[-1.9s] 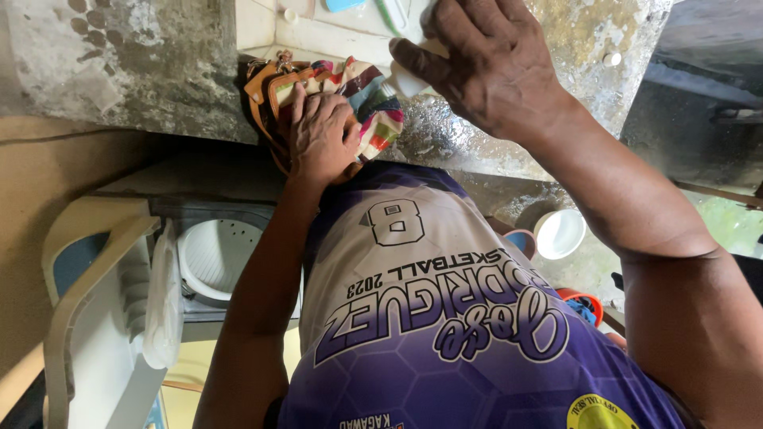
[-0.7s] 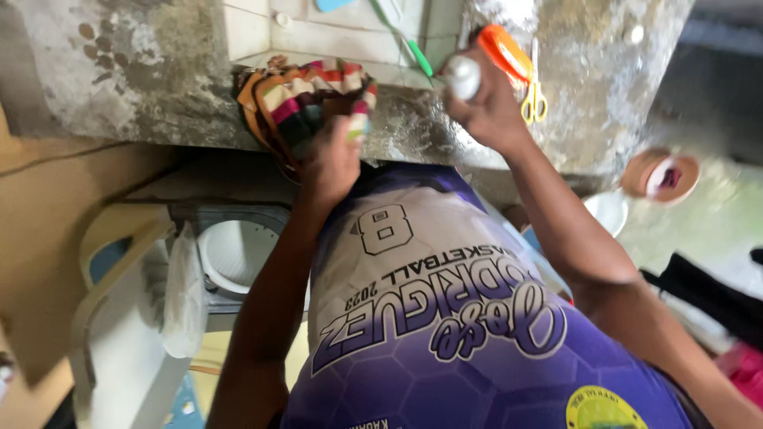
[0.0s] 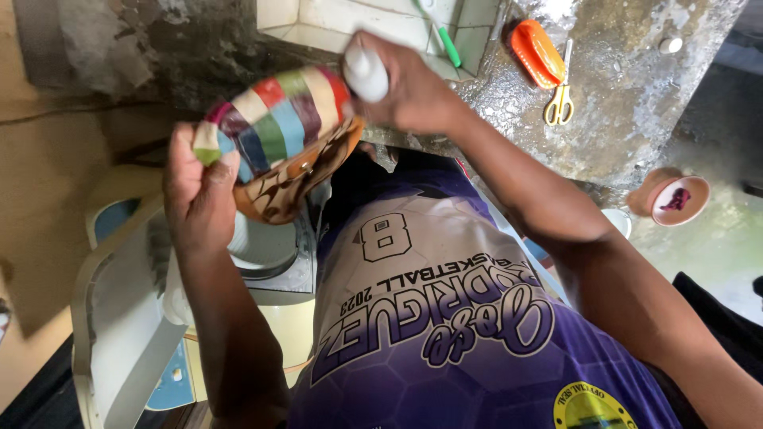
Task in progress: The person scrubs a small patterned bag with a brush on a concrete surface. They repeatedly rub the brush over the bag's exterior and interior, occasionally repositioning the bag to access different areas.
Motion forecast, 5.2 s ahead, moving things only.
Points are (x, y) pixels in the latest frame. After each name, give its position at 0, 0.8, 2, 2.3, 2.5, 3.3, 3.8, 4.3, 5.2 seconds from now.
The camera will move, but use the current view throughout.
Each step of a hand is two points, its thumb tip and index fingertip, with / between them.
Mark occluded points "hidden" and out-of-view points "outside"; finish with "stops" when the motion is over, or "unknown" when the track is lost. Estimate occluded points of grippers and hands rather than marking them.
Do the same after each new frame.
small tan patterned bag with multicolored striped lining: (281, 141) (380, 93) (354, 108) (355, 104) (355, 101) (358, 99) (358, 99) (356, 98) (362, 85)
white plastic bottle: (366, 74) (466, 78) (395, 151) (392, 157) (392, 156) (388, 160) (387, 151) (519, 78) outside
left hand: (232, 154)/(226, 141) (382, 37)/(362, 3) (380, 136)/(368, 109) (379, 130)/(367, 103) (380, 124)/(371, 109) (373, 113)/(367, 80) (376, 108)/(368, 69) (375, 118)/(365, 90) (335, 85)/(309, 52)
right hand: (345, 115)/(351, 78) (423, 103)/(439, 84) (450, 131)/(441, 89) (454, 140)/(450, 105) (453, 139)/(447, 102) (445, 142)/(442, 100) (445, 140)/(448, 101) (522, 82)/(541, 40) (668, 8)/outside

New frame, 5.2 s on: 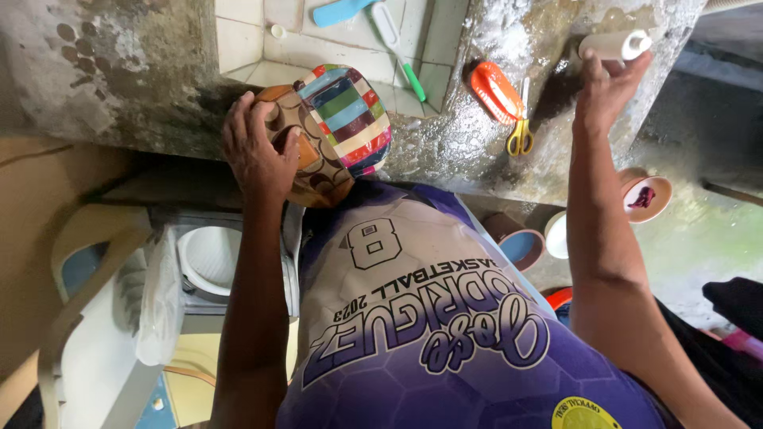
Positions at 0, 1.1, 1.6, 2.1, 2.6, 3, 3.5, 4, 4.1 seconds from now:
small tan patterned bag with multicolored striped lining: (322, 131) (310, 140) (312, 134) (307, 136) (315, 131) (324, 129) (327, 129) stops
white plastic bottle: (613, 46) (555, 62) (555, 62) hidden hidden hidden hidden hidden hidden
white scrub brush with green handle: (397, 52) hidden (325, 114) (344, 154) (379, 143) (393, 127) (402, 132) (387, 152) (392, 133)
left hand: (295, 132)/(268, 104) (322, 165)/(283, 111) (321, 156)/(284, 104) (321, 153)/(278, 103) (325, 158)/(282, 108) (326, 153)/(285, 100) (329, 148)/(291, 95) (334, 145)/(298, 93) (331, 150)/(296, 99)

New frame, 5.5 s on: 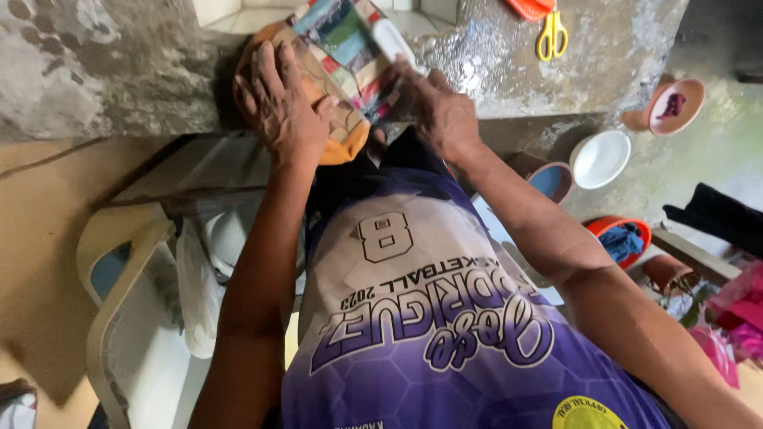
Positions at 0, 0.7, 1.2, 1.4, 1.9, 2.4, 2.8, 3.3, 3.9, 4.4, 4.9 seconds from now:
small tan patterned bag with multicolored striped lining: (322, 74) (332, 76) (328, 74) (323, 66) (327, 70) (318, 72) (311, 80) (327, 74) (309, 85) (302, 90) (303, 105)
white scrub brush with green handle: (395, 46) (384, 121) (427, 48) (387, 112) (395, 22) (379, 55) (349, 51) (434, 30) (447, 12) (372, 81) (357, 40)
left hand: (331, 103)/(276, 49) (341, 101)/(286, 46) (340, 104)/(290, 48) (360, 108)/(334, 51) (359, 109)/(335, 62) (362, 108)/(349, 90) (358, 111)/(347, 103) (377, 79)/(346, 56) (339, 81)/(330, 70) (327, 67)/(336, 62) (349, 103)/(334, 104)
right hand: (413, 135)/(391, 84) (433, 145)/(403, 112) (436, 130)/(427, 81) (415, 145)/(397, 106) (397, 103)/(397, 43) (411, 116)/(391, 70) (395, 96)/(368, 57) (437, 84)/(443, 51) (449, 67)/(455, 28) (414, 129)/(389, 90) (367, 110)/(358, 44)

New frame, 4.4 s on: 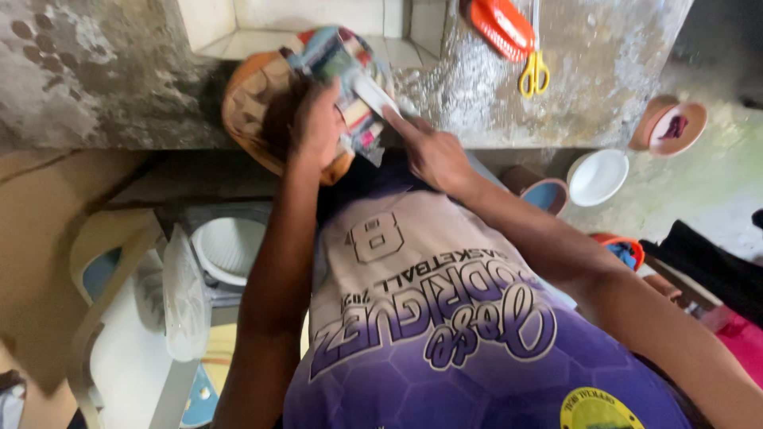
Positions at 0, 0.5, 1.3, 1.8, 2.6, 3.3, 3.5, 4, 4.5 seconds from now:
small tan patterned bag with multicolored striped lining: (308, 102) (307, 117) (308, 126) (318, 116) (315, 119) (329, 107) (326, 104) (323, 105) (316, 108)
white scrub brush with green handle: (374, 97) (361, 58) (316, 31) (337, 52) (344, 34) (406, 80) (388, 134) (414, 89) (391, 108)
left hand: (332, 82)/(342, 77) (352, 117)/(337, 117) (305, 118)/(245, 69) (304, 113)/(253, 70) (304, 113)/(252, 70) (306, 102)/(252, 56) (308, 97)/(254, 51) (322, 107)/(284, 55) (335, 110)/(333, 75)
right hand: (414, 145)/(391, 106) (368, 125)/(362, 62) (349, 87)/(319, 37) (365, 94)/(342, 54) (370, 91)/(349, 38) (413, 138)/(406, 99) (437, 167)/(397, 143) (437, 149)/(423, 108) (413, 164)/(403, 119)

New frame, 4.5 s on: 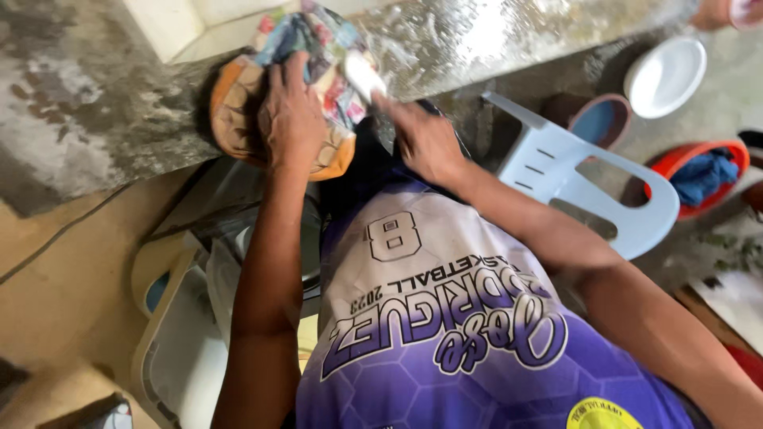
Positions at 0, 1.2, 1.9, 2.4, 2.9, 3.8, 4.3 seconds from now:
white scrub brush with green handle: (366, 79) (398, 86) (329, 87) (325, 44) (328, 96) (310, 67) (299, 52)
left hand: (312, 95)/(299, 57) (303, 72)/(288, 67) (290, 76)/(276, 66) (283, 85)/(252, 53) (281, 80)/(261, 69) (274, 91)/(253, 78) (272, 92)/(247, 73)
right hand: (406, 133)/(380, 88) (432, 146)/(414, 104) (382, 131)/(352, 93) (370, 103)/(346, 65) (374, 134)/(340, 94) (311, 81)/(295, 23) (367, 81)/(323, 45)

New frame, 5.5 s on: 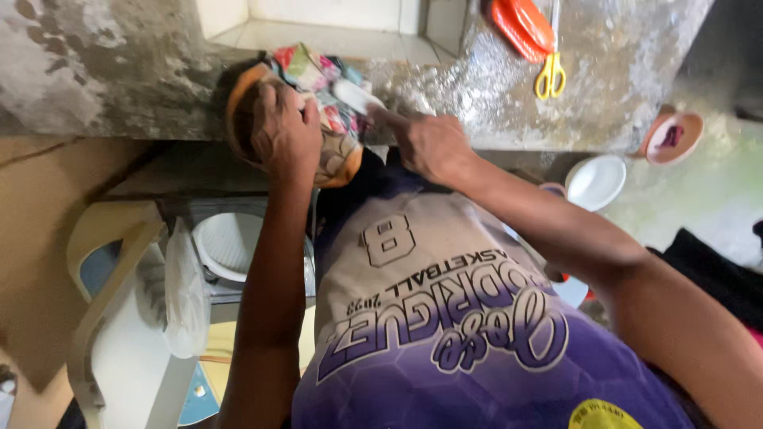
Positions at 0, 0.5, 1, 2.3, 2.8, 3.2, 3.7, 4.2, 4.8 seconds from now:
white scrub brush with green handle: (356, 98) (372, 64) (391, 26) (304, 50) (306, 65) (307, 76) (309, 90) (313, 81) (301, 64)
left hand: (313, 95)/(290, 87) (314, 93)/(297, 85) (312, 97)/(308, 79) (314, 100)/(305, 89) (314, 99)/(297, 88) (292, 96)/(278, 101) (288, 99)/(277, 100) (280, 56)/(266, 58) (268, 46)/(253, 40)
right hand: (406, 135)/(377, 102) (362, 49)/(355, 12) (434, 76)/(412, 30) (349, 104)/(322, 54) (359, 48)/(349, 17) unknown

